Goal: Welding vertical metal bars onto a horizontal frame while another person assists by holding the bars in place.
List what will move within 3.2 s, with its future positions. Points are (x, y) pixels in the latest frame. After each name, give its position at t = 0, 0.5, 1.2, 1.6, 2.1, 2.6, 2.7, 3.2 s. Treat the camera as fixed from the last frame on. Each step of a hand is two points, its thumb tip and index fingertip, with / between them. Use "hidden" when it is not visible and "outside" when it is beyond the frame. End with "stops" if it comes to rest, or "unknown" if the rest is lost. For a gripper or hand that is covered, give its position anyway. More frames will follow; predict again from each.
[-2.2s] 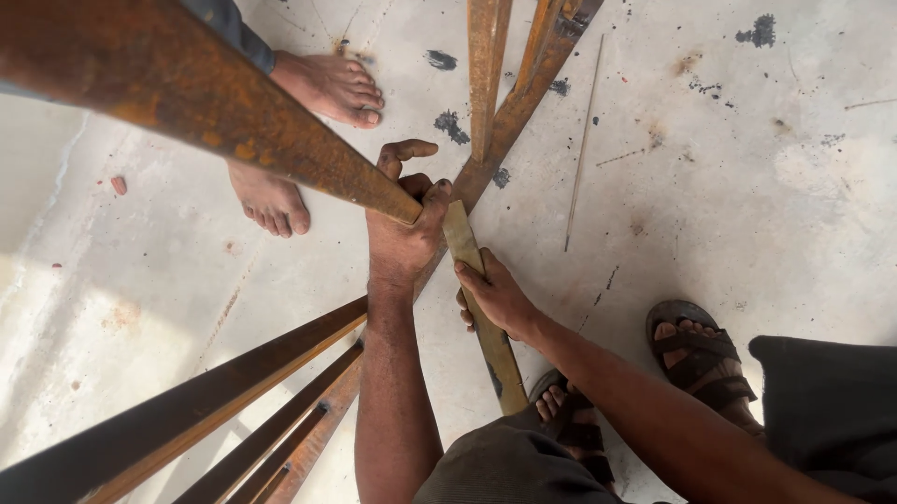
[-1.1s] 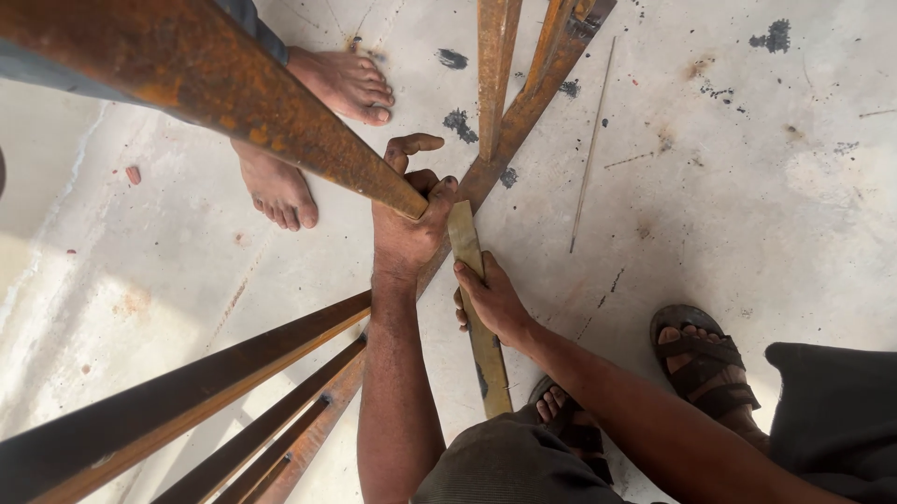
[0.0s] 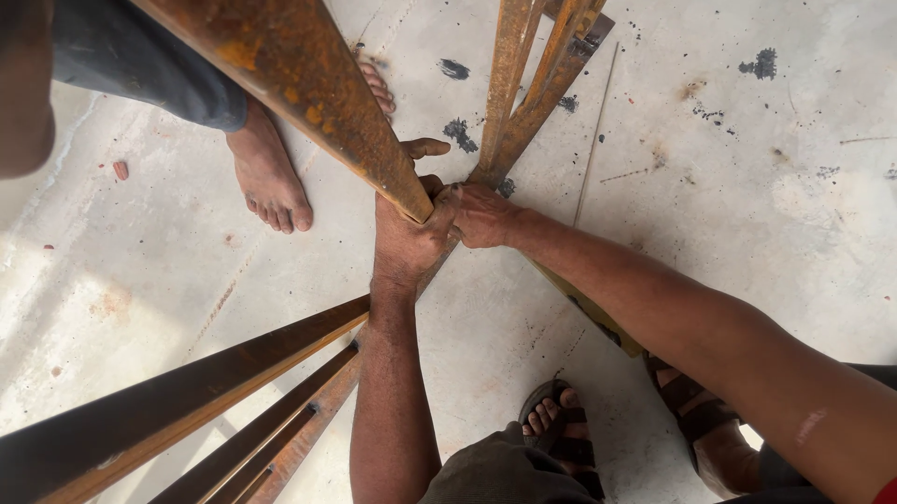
yellowish metal try square: (582, 301) (556, 256) (515, 181) (537, 141) (534, 136) (557, 194) (481, 209) (547, 272)
long rusty square bar: (315, 91) (258, 99) (300, 65) (345, 75) (342, 83) (339, 83) (332, 79) (286, 80)
left hand: (450, 199)/(440, 150) (451, 193)/(441, 153) (457, 189)/(436, 150) (453, 180)/(433, 152) (448, 184)/(428, 152) (448, 187)/(429, 156) (449, 188)/(428, 157) (452, 197)/(433, 161)
right hand: (450, 225)/(439, 210) (480, 232)/(487, 190) (514, 201)/(500, 161) (439, 185)/(438, 174) (447, 192)/(447, 190) (493, 205)/(476, 169) (507, 230)/(499, 190) (454, 241)/(438, 203)

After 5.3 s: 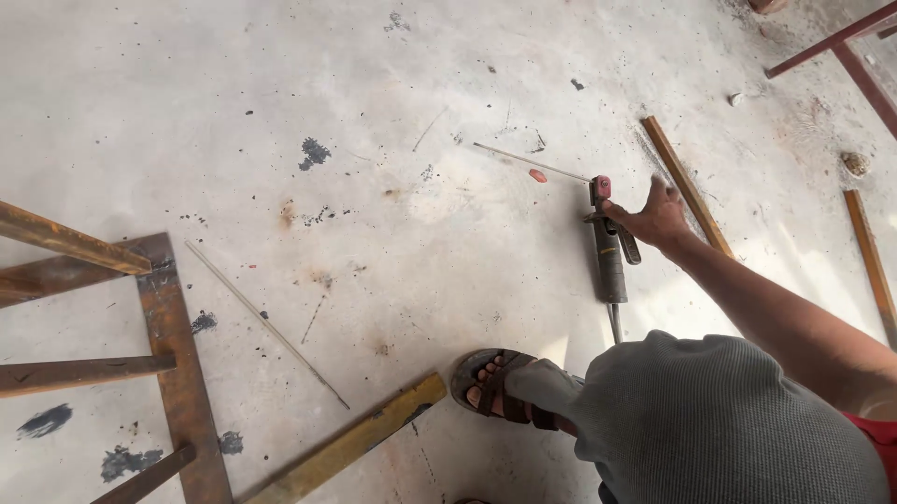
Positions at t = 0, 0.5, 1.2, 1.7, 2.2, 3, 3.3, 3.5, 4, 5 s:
welding electrode holder with red tip: (608, 241) (620, 255) (423, 288) (386, 329) (377, 337) (367, 344) (367, 342) (365, 340) (366, 344) (396, 306)
right hand: (601, 213)/(642, 181) (586, 218)/(569, 231) (449, 304)/(427, 267) (419, 361)/(395, 313) (412, 370)/(389, 321) (413, 374)/(383, 324) (415, 372)/(386, 321) (414, 370)/(390, 321) (419, 371)/(385, 322) (442, 325)/(415, 279)

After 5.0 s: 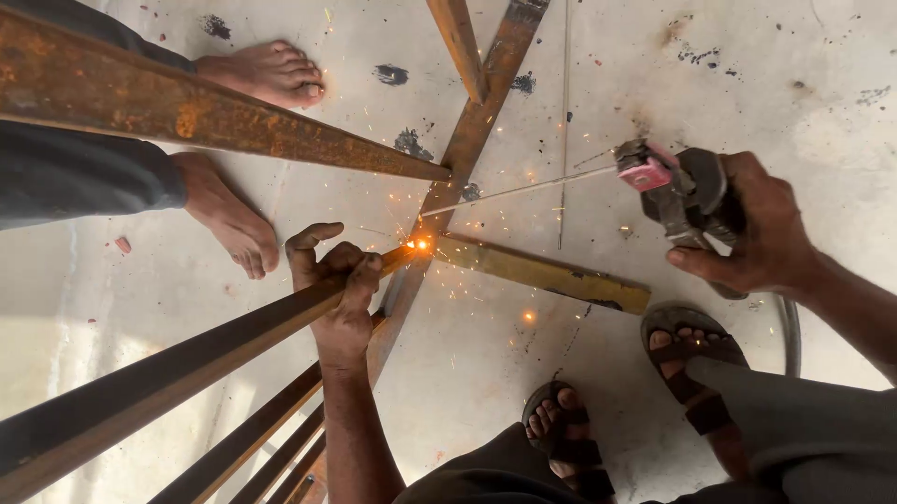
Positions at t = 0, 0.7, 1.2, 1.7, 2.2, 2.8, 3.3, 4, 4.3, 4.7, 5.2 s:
yellowish metal try square: (542, 274) (542, 274) (542, 274) (554, 270) (751, 161) (643, 153) (535, 167) (508, 139) stops
welding electrode holder with red tip: (687, 203) hidden hidden (831, 296) stops
short dark metal spacer piece: (392, 291) (417, 286) (445, 303) (409, 247) (387, 202) (382, 205) (373, 216) hidden hidden hidden hidden
long rusty square bar: (182, 371) (22, 413) stops
long rusty square bar: (196, 109) (196, 109) (196, 109) (196, 109) (196, 109) (196, 109) (196, 109) (196, 109) outside outside outside
left hand: (378, 256)/(342, 226) (422, 314)/(409, 303) (440, 323)/(437, 320) (407, 266)/(401, 259) (400, 220)/(384, 202) (403, 224)/(379, 214) (390, 244)/(366, 230) (309, 245)/(196, 257) (260, 155)/(234, 129) (239, 129)/(223, 140) (277, 115)/(264, 125)

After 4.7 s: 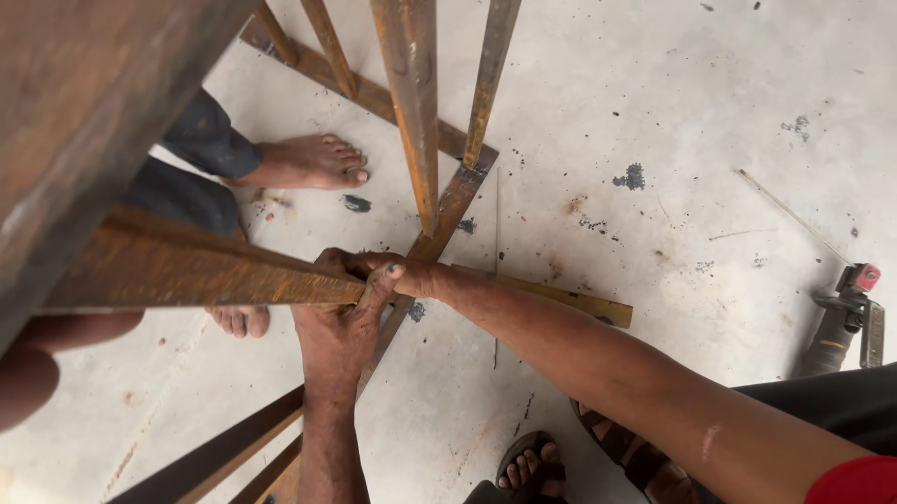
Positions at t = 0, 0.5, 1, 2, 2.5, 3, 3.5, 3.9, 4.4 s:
long rusty square bar: (210, 269) (206, 242) (230, 191) (223, 194) (237, 181) (362, 180) (374, 175) (360, 172) (242, 192)
left hand: (401, 271)/(378, 276) (415, 268)/(395, 272) (420, 272)/(392, 278) (404, 270)/(386, 278) (399, 273)/(384, 281) (393, 273)/(373, 269) (387, 273)/(367, 259) (382, 269)/(363, 257) (373, 280)/(357, 298)
right hand: (351, 256)/(325, 258) (385, 236)/(343, 234) (388, 246)/(347, 238) (381, 246)/(342, 247) (371, 282)/(366, 278) (399, 292)/(380, 274) (398, 295)/(375, 280) (401, 302)/(387, 284) (393, 344)/(398, 335)

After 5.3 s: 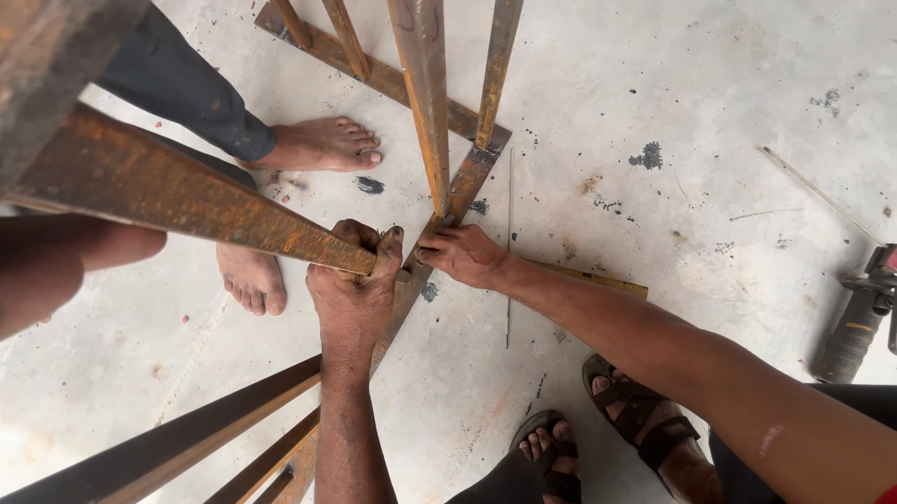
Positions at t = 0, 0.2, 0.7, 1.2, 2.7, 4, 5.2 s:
long rusty square bar: (196, 196) (193, 207) (213, 261) (229, 277) (224, 267) (210, 246) (203, 191)
left hand: (401, 237)/(384, 251) (406, 239)/(388, 254) (397, 236)/(384, 259) (391, 237)/(379, 255) (403, 233)/(390, 254) (395, 232)/(381, 248) (408, 220)/(393, 238)
right hand: (432, 261)/(420, 253) (428, 270)/(421, 260) (426, 271)/(419, 262) (475, 201)/(464, 192) (475, 202)/(464, 194) (424, 275)/(417, 267) (432, 261)/(426, 260)

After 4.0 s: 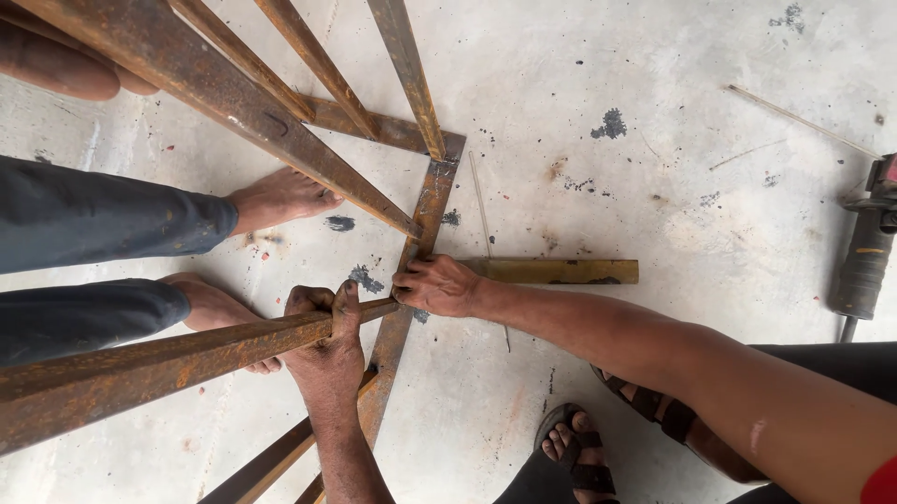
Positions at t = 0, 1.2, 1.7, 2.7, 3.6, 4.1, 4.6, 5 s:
long rusty square bar: (161, 367) (140, 312) (206, 239) (162, 245) (235, 235) (259, 225) (274, 288) (149, 330)
left hand: (355, 287)/(344, 307) (363, 273)/(353, 296) (335, 263)/(324, 281) (345, 265)/(335, 284) (325, 273)/(315, 290) (328, 282)/(317, 280) (335, 289)/(333, 307) (330, 281)/(319, 306)
right hand: (413, 299)/(403, 292) (417, 283)/(411, 282) (406, 340)/(389, 343) (379, 354)/(385, 349) (396, 301)/(381, 270) (380, 295)/(355, 286) (409, 291)/(406, 275) (692, 179)/(674, 133)

